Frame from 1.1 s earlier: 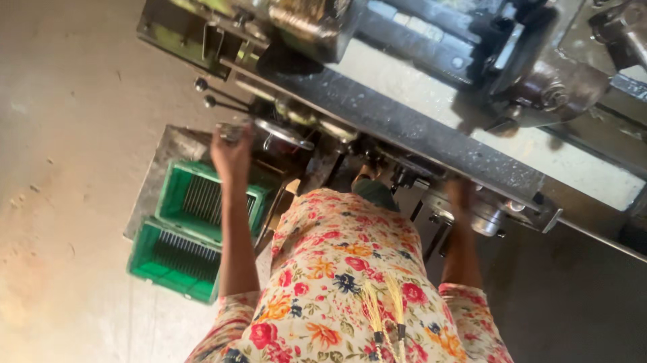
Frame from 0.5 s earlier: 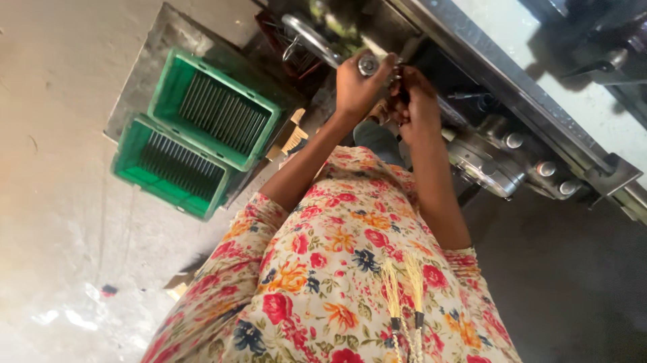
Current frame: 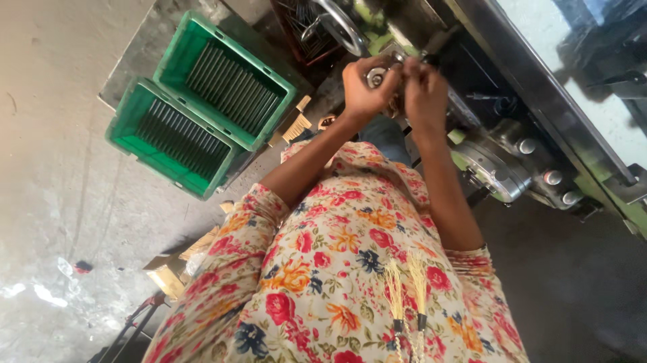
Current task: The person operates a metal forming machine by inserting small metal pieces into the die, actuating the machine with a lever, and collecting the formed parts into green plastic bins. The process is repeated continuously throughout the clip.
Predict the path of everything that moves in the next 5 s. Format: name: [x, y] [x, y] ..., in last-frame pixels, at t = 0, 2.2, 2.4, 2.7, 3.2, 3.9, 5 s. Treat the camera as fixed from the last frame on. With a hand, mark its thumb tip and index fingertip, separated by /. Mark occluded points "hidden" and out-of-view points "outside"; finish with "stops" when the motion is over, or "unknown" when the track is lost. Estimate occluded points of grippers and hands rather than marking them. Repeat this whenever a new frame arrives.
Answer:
steel rod: hidden hidden hidden [217, 161] [258, 141] [363, 90] [373, 65]
small metal ring clamp with handle: [388, 74] [450, 154] [451, 152] [440, 153] [397, 86] [383, 90] [390, 58]
right hand: [410, 62]/[403, 78] [454, 152]/[460, 151] [454, 152]/[462, 150] [441, 150]/[446, 150] [385, 85]/[395, 85] [389, 97]/[397, 93] [438, 104]/[427, 111]

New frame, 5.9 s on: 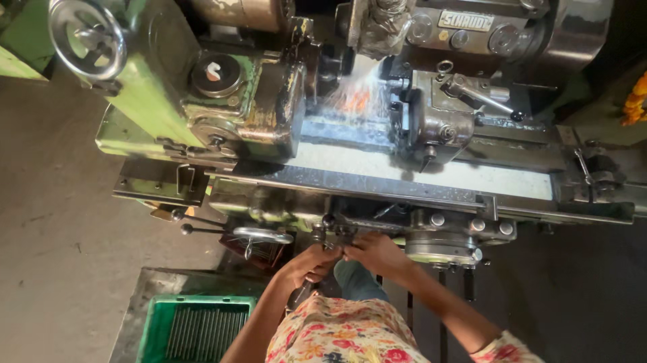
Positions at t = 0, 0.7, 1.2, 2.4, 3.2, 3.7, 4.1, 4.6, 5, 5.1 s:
steel rod: [309, 280] [348, 225] [358, 193] [366, 128] [371, 111] [367, 108] [364, 106] [359, 104] stops
steel rod: hidden hidden hidden hidden [363, 98] [363, 106] [363, 111] [355, 110] stops
small metal ring clamp with handle: [332, 245] [360, 204] [371, 179] [348, 118] [345, 105] [345, 102] [345, 100] [339, 98] stops
small metal ring clamp with handle: hidden hidden hidden hidden [332, 96] [334, 107] [336, 117] [328, 118] stops
chrome lever with black knob: [487, 100] [487, 100] [487, 100] [479, 112] [479, 116] [473, 117] [482, 110] stops
left hand: [338, 250]/[339, 262] [370, 205]/[370, 222] [377, 181]/[365, 200] [354, 98]/[352, 97] [358, 86]/[358, 87] unknown
right hand: [352, 257]/[349, 252] [385, 203]/[391, 200] [388, 192]/[409, 190] [496, 137]/[509, 134] [498, 137]/[509, 134] [487, 149]/[500, 145] [501, 129]/[513, 127] [503, 131]/[510, 128] [509, 129]/[510, 124] [508, 128]/[509, 122]

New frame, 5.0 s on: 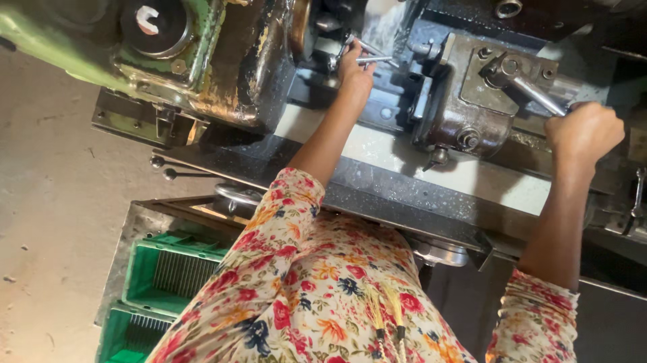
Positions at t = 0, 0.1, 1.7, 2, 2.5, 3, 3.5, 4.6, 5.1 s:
steel rod: [374, 52] [377, 51] [378, 38] [384, 38] hidden hidden hidden hidden hidden
steel rod: [368, 59] [371, 59] [371, 46] [355, 71] [206, 124] [280, 195] [279, 228] [204, 258] hidden
small metal ring clamp with handle: [334, 63] [336, 62] [333, 55] [335, 46] [207, 115] [290, 193] [293, 221] [345, 225] [375, 244]
chrome lever with black knob: [537, 96] [540, 95] [534, 99] [544, 107] stops
left hand: [354, 23]/[355, 25] [357, 23]/[358, 25] [351, 16]/[358, 20] [358, 31]/[359, 27] [229, 117]/[232, 121] [295, 189]/[290, 202] [293, 221]/[280, 222] [214, 255]/[204, 253] unknown
right hand: [568, 123]/[572, 116] [567, 121]/[572, 113] [548, 130]/[560, 127] [635, 261]/outside [433, 200]/[437, 197] [311, 191]/[307, 204] [313, 211]/[311, 222] [347, 225]/[354, 222] [380, 239]/[387, 239]

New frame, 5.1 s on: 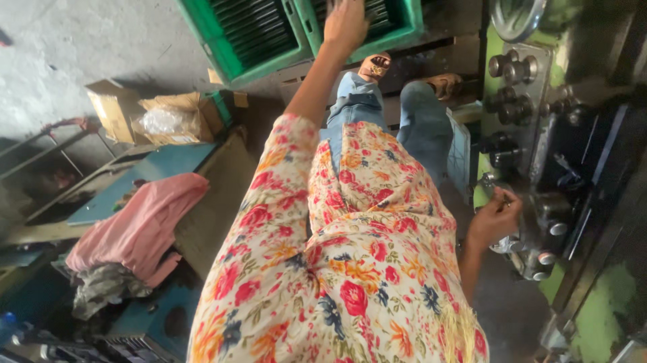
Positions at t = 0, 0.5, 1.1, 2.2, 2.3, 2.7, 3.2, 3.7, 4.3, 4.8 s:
steel rod: hidden hidden outside [568, 140] [585, 153] [500, 127] [507, 141] [428, 32] [488, 58] [515, 155]
small metal ring clamp with handle: [491, 186] [496, 175] [468, 145] [572, 153] [573, 153] [526, 104] [480, 56] [443, 18] [546, 18] [575, 147]
right hand: [501, 189]/[501, 194] [505, 178]/[507, 185] [474, 147]/[479, 151] [556, 178]/[564, 179] [562, 188]/[550, 173] [471, 173]/[463, 195] [487, 191]/[463, 203] [466, 168]/[452, 173] [424, 177]/[417, 181] [505, 188]/[503, 182]

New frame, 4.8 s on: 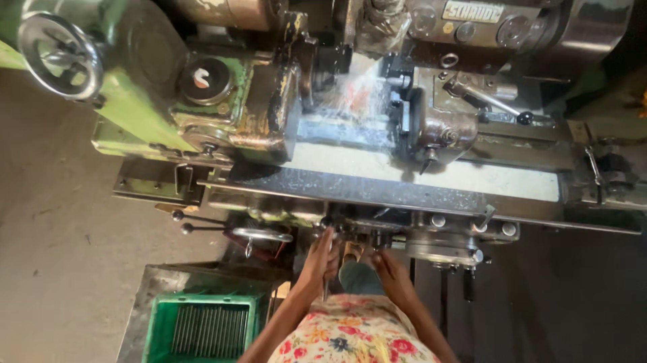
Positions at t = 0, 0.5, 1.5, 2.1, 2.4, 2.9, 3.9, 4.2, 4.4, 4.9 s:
steel rod: hidden hidden hidden hidden [361, 84] [359, 88] [364, 109] [359, 104] [359, 107] [352, 100]
steel rod: [329, 267] [342, 230] [352, 205] [355, 134] [366, 120] [373, 104] [359, 100] [359, 96] [361, 100] [353, 94]
small metal ring clamp with handle: hidden hidden hidden hidden [333, 81] [334, 86] [338, 105] [333, 103] [332, 107] [325, 102]
small metal ring clamp with handle: [333, 233] [350, 201] [362, 167] [344, 104] [353, 98] [348, 96] [347, 91] [343, 88] [343, 92] [336, 86]
left hand: [330, 231]/[334, 246] [348, 199]/[351, 211] [369, 170]/[358, 189] [353, 105]/[354, 109] [364, 84]/[363, 90] [357, 76]/[354, 79] [352, 83]/[347, 78] [345, 82]/[344, 80] [344, 83]/[344, 82] [337, 74]/[336, 75]
right hand: [379, 259]/[377, 258] [378, 206]/[375, 197] [427, 183]/[423, 184] [512, 132]/[527, 129] [509, 136]/[524, 131] [507, 131]/[521, 128] [509, 126]/[513, 122] stops

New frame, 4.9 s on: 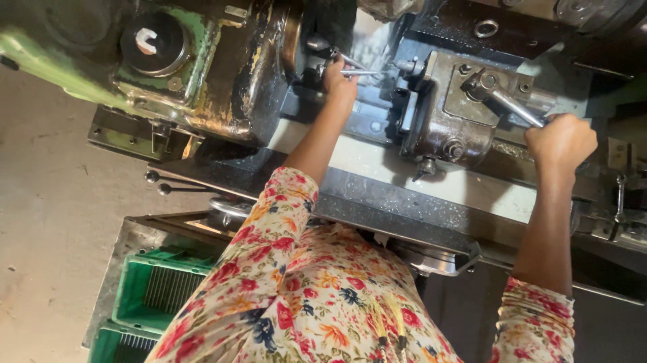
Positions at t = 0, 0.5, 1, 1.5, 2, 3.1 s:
steel rod: [354, 73] [355, 74] [360, 71] [362, 64] [342, 92] [255, 220]
steel rod: [356, 65] [359, 65] [364, 63] [374, 58] [368, 57] hidden
small metal ring clamp with handle: [320, 72] [326, 71] [329, 73] [332, 72] [332, 71] [265, 219]
chrome lever with black knob: [517, 108] [517, 108] [520, 108] [506, 118] [518, 117] hidden
left hand: [339, 37]/[339, 38] [341, 40]/[343, 42] [339, 37]/[346, 41] [342, 37]/[346, 40] [353, 61]/[351, 56] [272, 210]/[270, 218]
right hand: [539, 129]/[547, 124] [545, 133]/[549, 124] [546, 129]/[553, 121] [519, 148]/[533, 151] [615, 261]/[644, 272] [294, 210]/[288, 219]

